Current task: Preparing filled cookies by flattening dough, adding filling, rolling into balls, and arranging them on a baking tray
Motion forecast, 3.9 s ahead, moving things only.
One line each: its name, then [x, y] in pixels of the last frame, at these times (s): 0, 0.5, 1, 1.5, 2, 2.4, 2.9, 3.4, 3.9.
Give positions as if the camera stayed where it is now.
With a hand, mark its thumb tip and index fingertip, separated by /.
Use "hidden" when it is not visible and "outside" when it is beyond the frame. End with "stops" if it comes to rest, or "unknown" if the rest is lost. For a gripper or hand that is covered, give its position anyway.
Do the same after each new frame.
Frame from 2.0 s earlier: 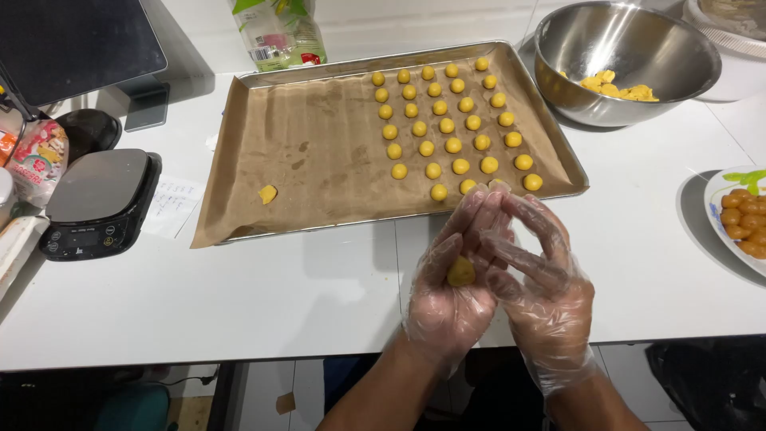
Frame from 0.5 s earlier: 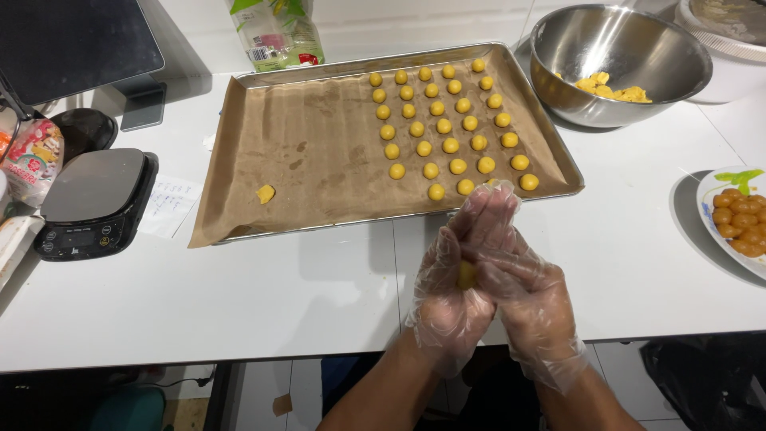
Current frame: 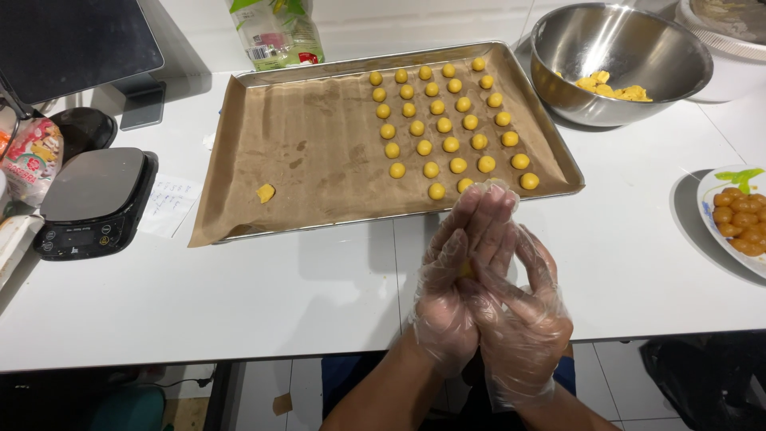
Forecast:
yellow dough ball: [466, 269] [458, 273] [411, 288] [352, 265] [379, 279] [396, 305] [443, 334] [458, 213] hidden
left hand: [462, 239]/[474, 196] [447, 235]/[469, 195] [367, 231]/[441, 196] [300, 219]/[365, 167] [331, 218]/[401, 179] [364, 230]/[417, 192] [414, 270]/[463, 228] [432, 191]/[469, 155] [346, 34]/[403, 26]
right hand: [491, 271]/[509, 233] [485, 287]/[478, 260] [472, 336]/[497, 230] [392, 302]/[389, 237] [397, 269]/[376, 259] [420, 300]/[391, 282] [464, 402]/[436, 299] [484, 231]/[440, 174] [348, 213]/[328, 93]

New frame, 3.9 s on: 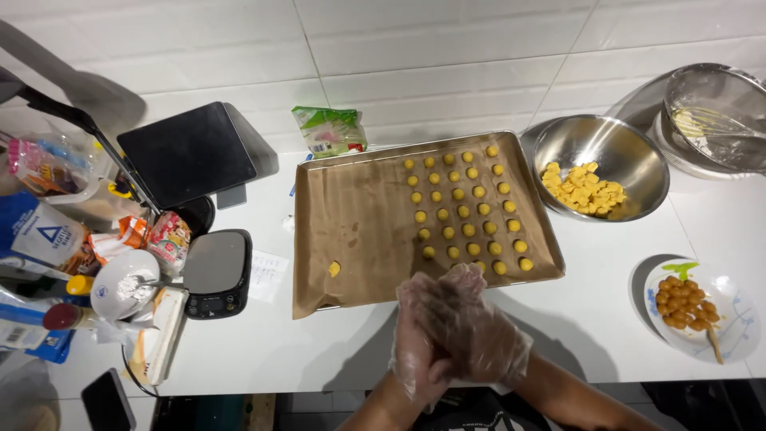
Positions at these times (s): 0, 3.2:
left hand: [429, 339]/[445, 266] [420, 339]/[441, 283]
right hand: [421, 375]/[403, 292] [443, 401]/[495, 293]

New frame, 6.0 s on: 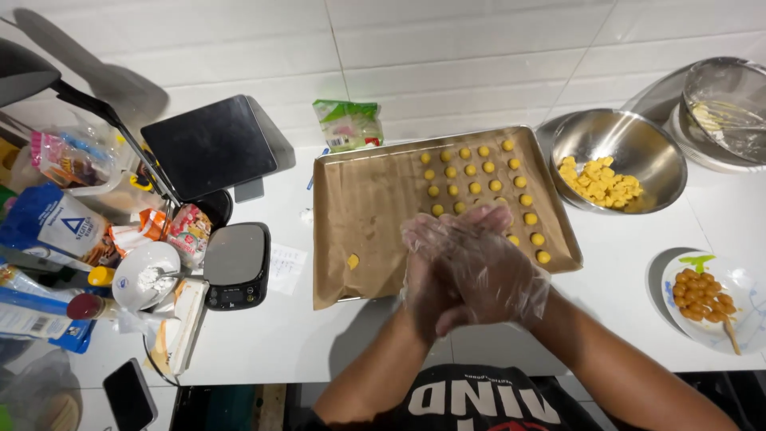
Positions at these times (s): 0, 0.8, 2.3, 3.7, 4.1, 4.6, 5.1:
yellow dough ball: hidden [440, 272] [439, 282] [443, 280] [464, 263] [488, 254] [451, 261]
left hand: [445, 234]/[483, 204] [422, 224]/[476, 216] [411, 213]/[473, 222] [402, 232]/[460, 210] [388, 235]/[435, 217] [289, 291]/[330, 263] [229, 390]/[263, 354]
right hand: [499, 295]/[504, 209] [447, 293]/[442, 251] [436, 299]/[434, 274] [443, 303]/[435, 266] [473, 271]/[461, 242] [492, 256]/[484, 235] [450, 268]/[443, 257]

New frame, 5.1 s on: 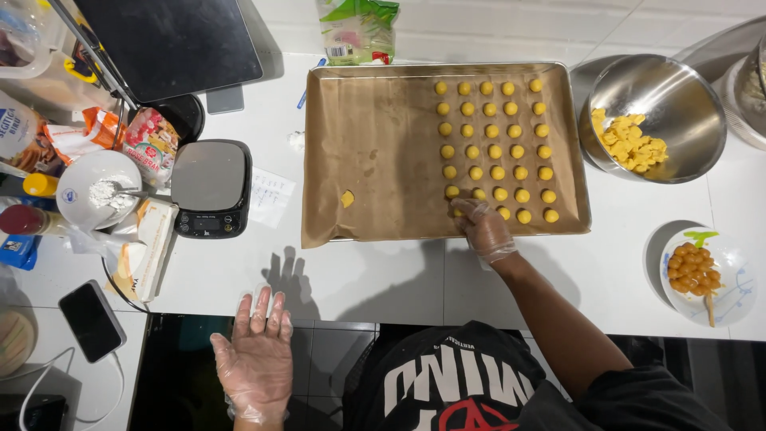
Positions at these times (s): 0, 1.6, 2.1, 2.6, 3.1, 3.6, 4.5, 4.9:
yellow dough portion: hidden hidden hidden [631, 121] [660, 269] [653, 277] [654, 287] [654, 291]
small yellow dough scrap: hidden hidden hidden hidden hidden hidden [667, 252] [684, 256]
right hand: [457, 219]/[451, 207] [760, 137]/[763, 87] [625, 135]/[615, 130] [630, 134]/[626, 120] [638, 283]/[661, 257] [667, 282]/[669, 271] [647, 295]/[645, 288] [695, 276]/[675, 239]

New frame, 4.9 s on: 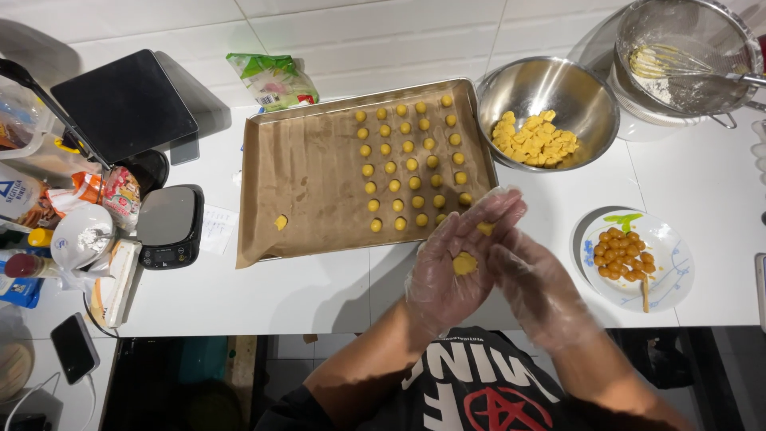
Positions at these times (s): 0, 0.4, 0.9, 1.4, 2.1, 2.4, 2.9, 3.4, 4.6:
yellow dough portion: [464, 263] [464, 279] [465, 259] [462, 260] [459, 257] [414, 275] [395, 270] [384, 273] [386, 271]
small yellow dough scrap: [485, 227] [491, 233] [493, 224] [490, 223] [483, 219] [434, 240] [415, 237] [402, 239] [405, 238]
small wooden spoon: [645, 293] [645, 293] [645, 293] [645, 293] [645, 293] [656, 276] [647, 295] [644, 295] [643, 280]
left hand: [454, 212]/[495, 196] [459, 214]/[503, 201] [454, 207]/[508, 198] [447, 206]/[505, 198] [435, 206]/[500, 190] [390, 230]/[444, 216] [381, 227]/[416, 216] [368, 230]/[405, 219] [368, 232]/[408, 217]
right hand: [479, 243]/[485, 214] [462, 251]/[464, 250] [465, 258]/[470, 217] [469, 251]/[465, 224] [481, 261]/[464, 233] [651, 286]/[662, 286] [650, 314]/[649, 311] [655, 311]/[652, 309] [664, 303]/[644, 294]

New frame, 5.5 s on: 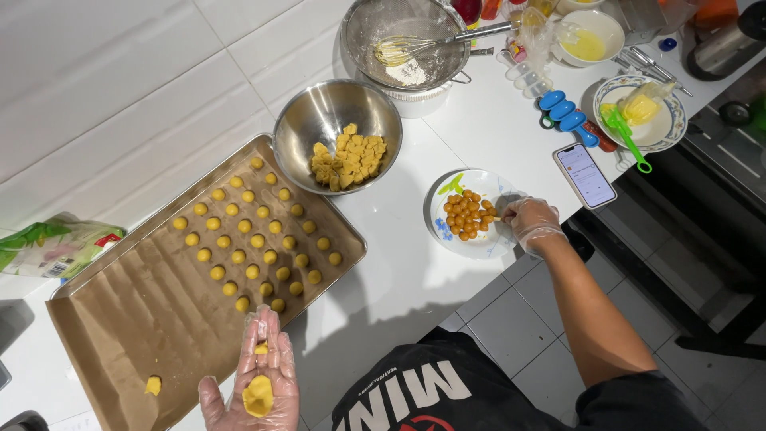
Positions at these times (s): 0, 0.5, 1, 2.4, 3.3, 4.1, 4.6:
yellow dough portion: [257, 396] [309, 340] [310, 340] [276, 368] [270, 370] [273, 367] [311, 340]
small yellow dough scrap: [261, 348] [317, 296] [316, 292] [281, 320] [275, 322] [278, 320] [316, 295]
small wooden spoon: [497, 218] [391, 296] [309, 352] [503, 220] [489, 215] [485, 216] [323, 330]
orange filling ball: [486, 218] [390, 287] [317, 337] [277, 367] [272, 369] [274, 367] [310, 341]
left hand: [207, 379]/[256, 322] [256, 304]/[315, 264] [260, 301]/[316, 260] [227, 345]/[278, 291] [222, 349]/[273, 294] [226, 345]/[275, 292] [260, 306]/[316, 264]
right hand: [513, 224]/[504, 224] [421, 292]/[409, 286] [374, 326]/[341, 322] [517, 222]/[511, 219] [499, 222]/[494, 212] [491, 215]/[499, 224] [359, 307]/[364, 311]

